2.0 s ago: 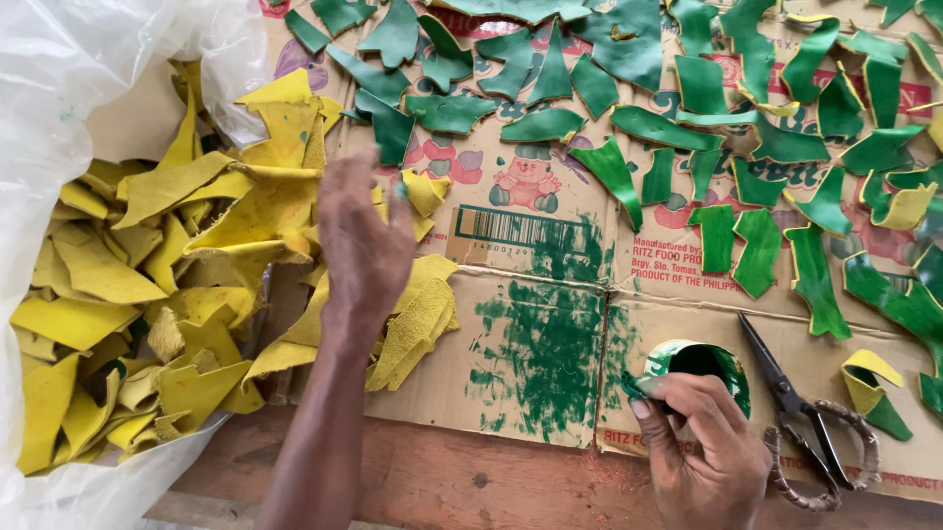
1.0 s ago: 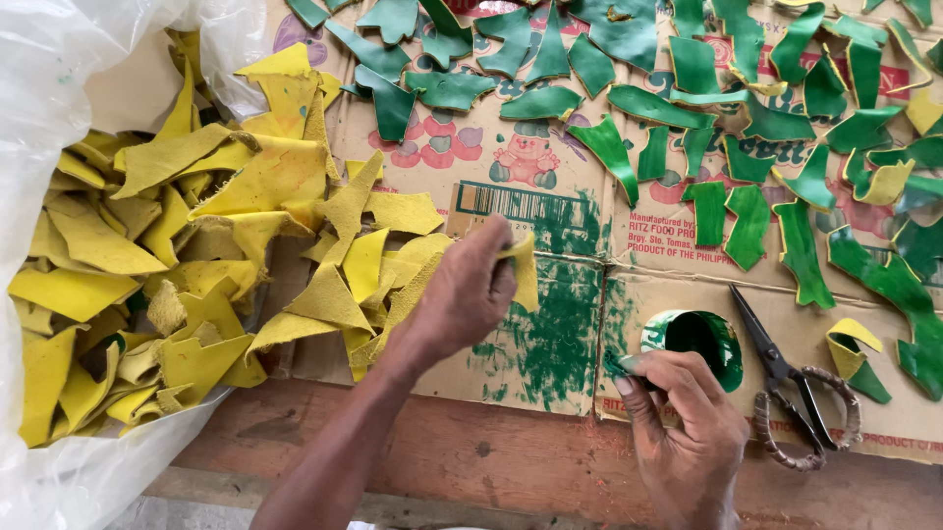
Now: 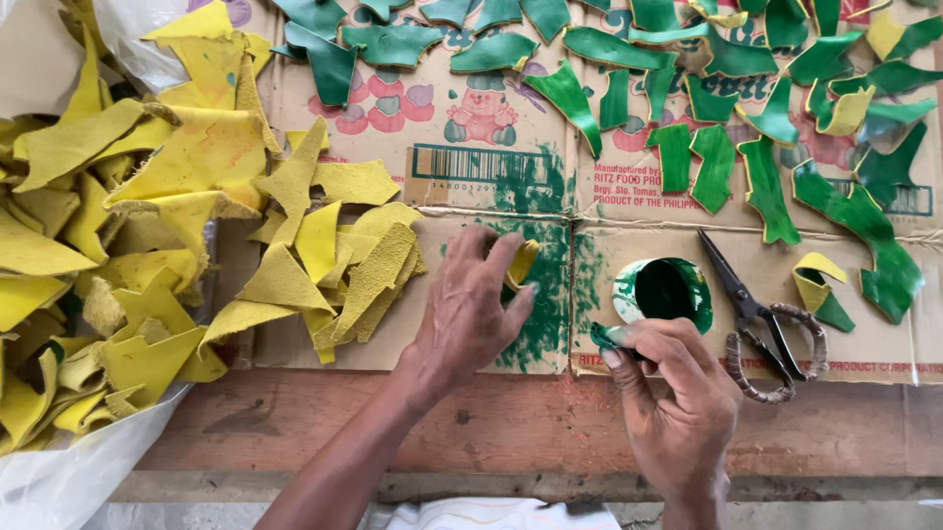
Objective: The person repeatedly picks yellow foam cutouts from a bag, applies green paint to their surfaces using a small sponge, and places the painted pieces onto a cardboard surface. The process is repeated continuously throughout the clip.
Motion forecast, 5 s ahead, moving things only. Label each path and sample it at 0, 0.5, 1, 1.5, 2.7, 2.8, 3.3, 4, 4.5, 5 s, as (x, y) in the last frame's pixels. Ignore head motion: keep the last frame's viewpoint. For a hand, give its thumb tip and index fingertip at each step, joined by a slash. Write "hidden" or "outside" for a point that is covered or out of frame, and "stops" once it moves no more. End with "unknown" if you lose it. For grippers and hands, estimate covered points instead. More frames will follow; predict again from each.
small green-soaked sponge: (603, 337) (669, 328) (649, 323) (652, 316) (655, 333) (655, 333) (651, 335) (665, 289) (689, 293) (725, 287)
small curled foam cutout: (522, 264) (511, 267) (516, 262) (530, 250) (526, 252) (526, 252) (498, 273) (514, 304) (527, 301) (525, 299)
left hand: (527, 292)/(515, 245) (492, 258)/(494, 245) (495, 269)/(500, 273) (557, 319)/(526, 235) (515, 297)/(486, 246) (515, 276)/(499, 229) (516, 269)/(518, 258) (490, 284)/(498, 263) (522, 306)/(527, 259) (502, 327)/(525, 291)
right hand: (610, 351)/(619, 336) (678, 341)/(694, 330) (651, 334)/(670, 323) (657, 331)/(679, 320) (656, 343)/(675, 330) (657, 343)/(674, 329) (655, 346)/(670, 333) (672, 302)/(667, 286) (706, 306)/(709, 286) (734, 295)/(746, 276)

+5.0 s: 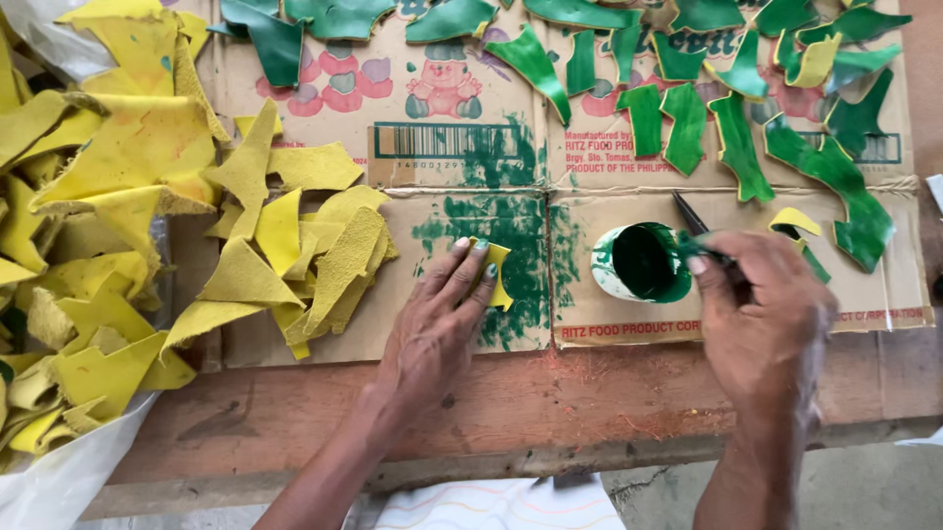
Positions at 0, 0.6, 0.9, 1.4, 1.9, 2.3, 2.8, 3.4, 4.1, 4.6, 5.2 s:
small green-soaked sponge: (688, 247) (499, 267) (481, 252) (479, 258) (487, 258) (469, 248) (467, 279) (465, 285) (464, 257) (473, 322) (497, 271)
small curled foam cutout: (495, 274) (481, 274) (469, 273) (461, 277) (464, 285) (466, 283) (463, 271) (468, 272) (467, 290) (474, 279) (476, 285)
left hand: (474, 304)/(494, 266) (466, 306)/(466, 259) (462, 311)/(434, 228) (459, 320)/(426, 221) (462, 331)/(420, 223) (466, 324)/(416, 221) (461, 325)/(409, 220) (462, 328)/(438, 236) (462, 331)/(417, 208) (447, 315)/(442, 216) (455, 328)/(450, 218)
right hand: (697, 254)/(707, 235) (507, 272)/(509, 253) (491, 265)/(483, 249) (485, 252)/(487, 237) (492, 264)/(494, 251) (478, 258)/(473, 248) (488, 292)/(467, 275) (491, 298)/(468, 278) (491, 266)/(471, 251) (507, 335)/(473, 315) (513, 279)/(503, 270)

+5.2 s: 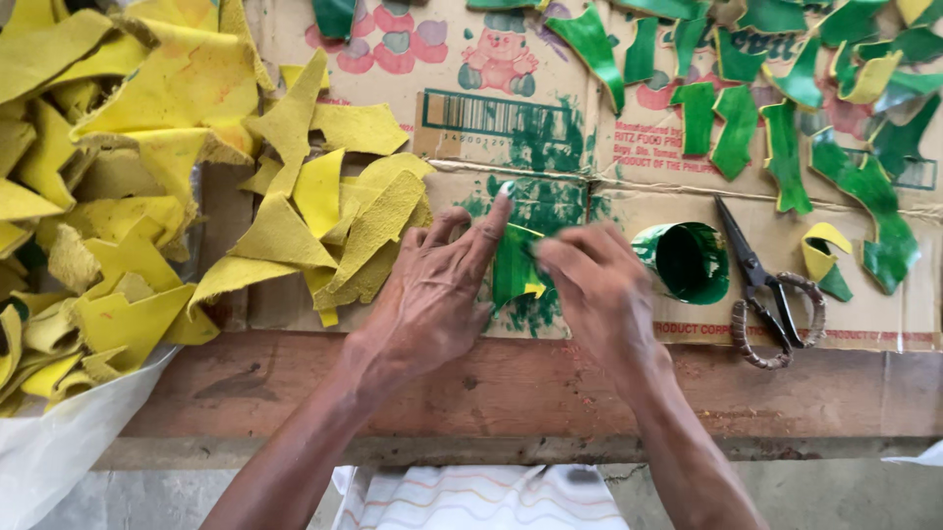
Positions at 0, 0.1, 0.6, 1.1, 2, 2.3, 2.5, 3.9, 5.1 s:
small green-soaked sponge: (535, 253) (522, 254) (527, 270) (527, 250) (532, 245) (534, 243) hidden (503, 239) (506, 276)
left hand: (480, 307)/(498, 192) (484, 301)/(505, 187) (477, 301)/(503, 188) (470, 298)/(506, 188) (475, 308)/(499, 189) (476, 303)/(501, 186) (478, 305)/(499, 186) (472, 305)/(478, 185) (473, 310)/(483, 188)
right hand: (549, 263)/(543, 254) (539, 256)/(521, 242) (534, 277)/(524, 261) (532, 254)/(530, 244) (566, 269)/(566, 252) (539, 257)/(532, 242) (560, 302)/(555, 294) (510, 240)/(504, 229) (524, 289)/(504, 266)

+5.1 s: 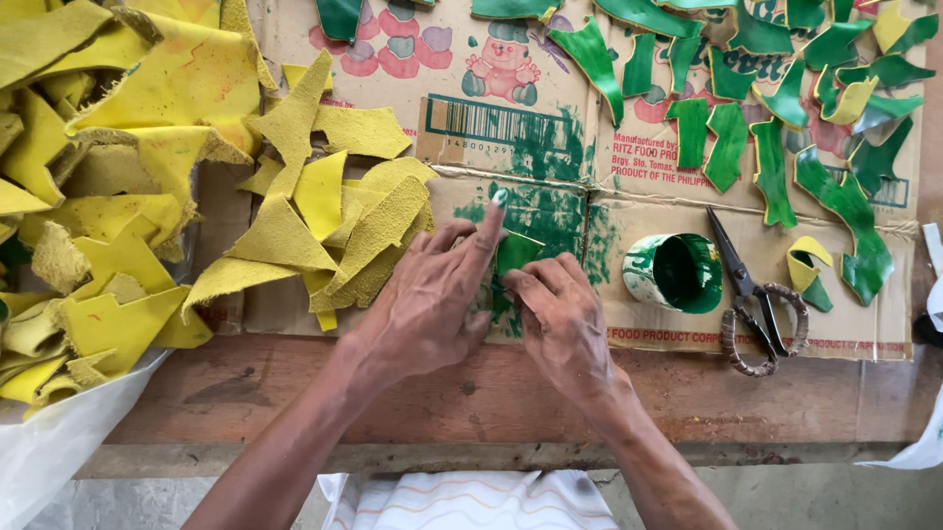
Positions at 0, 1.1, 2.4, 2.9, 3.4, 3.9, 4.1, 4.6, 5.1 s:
small green-soaked sponge: (508, 286) (527, 249) (574, 360) (572, 357) (574, 349) (535, 345) (549, 347) (591, 338) (591, 341)
small curled foam cutout: (513, 261) (510, 275) (506, 282) (526, 131) (540, 55) (533, 46) stops
flat notched foam cutout: (364, 131) (364, 131) (364, 131) (364, 131) (364, 131) (377, 119) (390, 69) (591, 315) (591, 315)
long pointed yellow foam cutout: (290, 124) (290, 124) (290, 124) (290, 124) (290, 124) (213, 109) outside (353, 183) (400, 182)
left hand: (476, 319)/(490, 200) (479, 280)/(487, 184) (504, 309)/(555, 194) (538, 149)/(566, 28) (549, 116)/outside (325, 136)/(346, 98) (328, 69)/(340, 49) (445, 196)/(500, 161) (461, 229)/(514, 197)
right hand: (525, 298)/(507, 276) (532, 254)/(526, 239) (581, 370)/(588, 355) (580, 371)/(587, 354) (580, 360)/(588, 343) (544, 357)/(548, 341) (557, 357)/(564, 341) (596, 350)/(611, 333) (594, 350)/(609, 333)

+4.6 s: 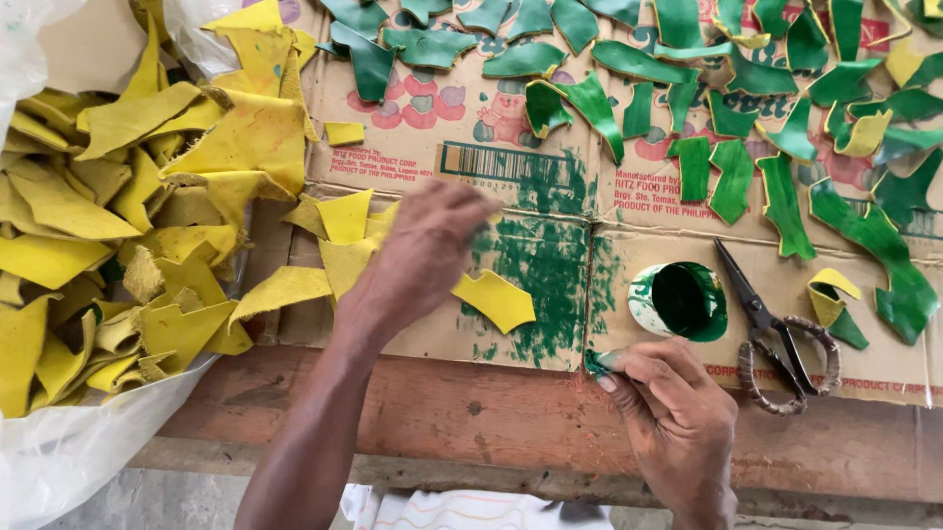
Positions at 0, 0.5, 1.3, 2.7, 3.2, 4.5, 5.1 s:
small green-soaked sponge: (595, 362) (596, 366) (584, 368) (533, 301) (537, 267) (562, 350) (553, 349)
flat notched foam cutout: (497, 299) (497, 299) (504, 272) (496, 281) (489, 296) (521, 281) (514, 282)
long pointed yellow foam cutout: (386, 221) (433, 222) stops
left hand: (460, 231)/(507, 202) (480, 262)/(525, 234) (538, 359)/(531, 297) (512, 404)/(533, 361) (511, 392)/(528, 357) (517, 261)/(556, 252) (520, 253)/(555, 240)
right hand: (601, 375)/(613, 357) (600, 376)/(611, 358) (589, 382)/(599, 360) (536, 298)/(531, 290) (544, 265)/(536, 253) (574, 359)/(568, 346) (577, 339)/(566, 328)

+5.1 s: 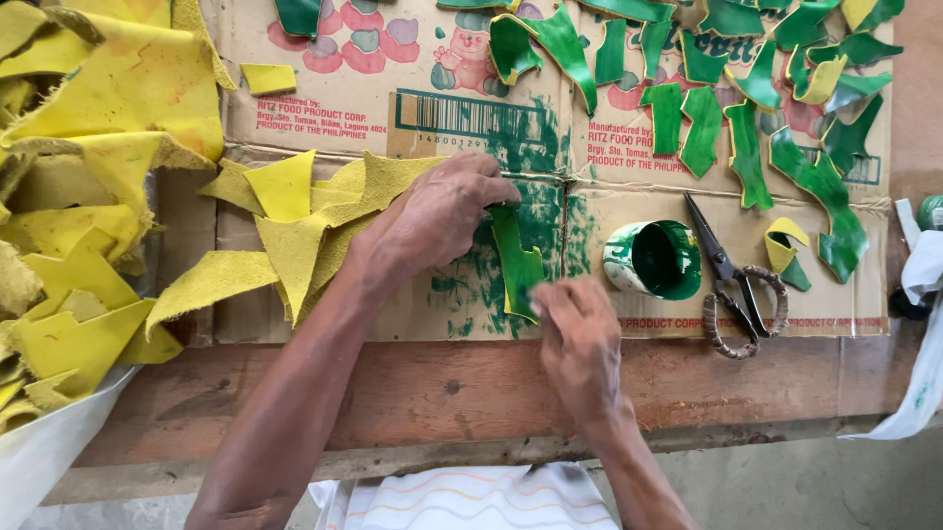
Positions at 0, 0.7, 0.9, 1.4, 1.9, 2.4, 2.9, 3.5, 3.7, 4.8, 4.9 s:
small green-soaked sponge: (524, 316) (514, 316) (511, 316) (512, 275) (513, 227) (502, 219) (498, 257) (503, 219) (504, 205) (530, 247) (532, 251)
left hand: (477, 212)/(516, 196) (476, 206)/(513, 200) (474, 207)/(512, 199) (476, 208)/(513, 200) (472, 202)/(498, 162) (460, 202)/(496, 151) (479, 210)/(499, 145) (476, 203)/(482, 158) (477, 206)/(480, 156) (480, 195)/(507, 180) (478, 197)/(506, 185)
right hand: (543, 301)/(533, 291) (526, 300)/(520, 292) (518, 308)/(509, 300) (522, 303)/(513, 295) (524, 227)/(511, 213) (512, 223)/(496, 206) (516, 256)/(498, 245) (553, 271)/(545, 266) (517, 212)/(507, 201) (542, 251)/(533, 235) (546, 259)/(536, 243)

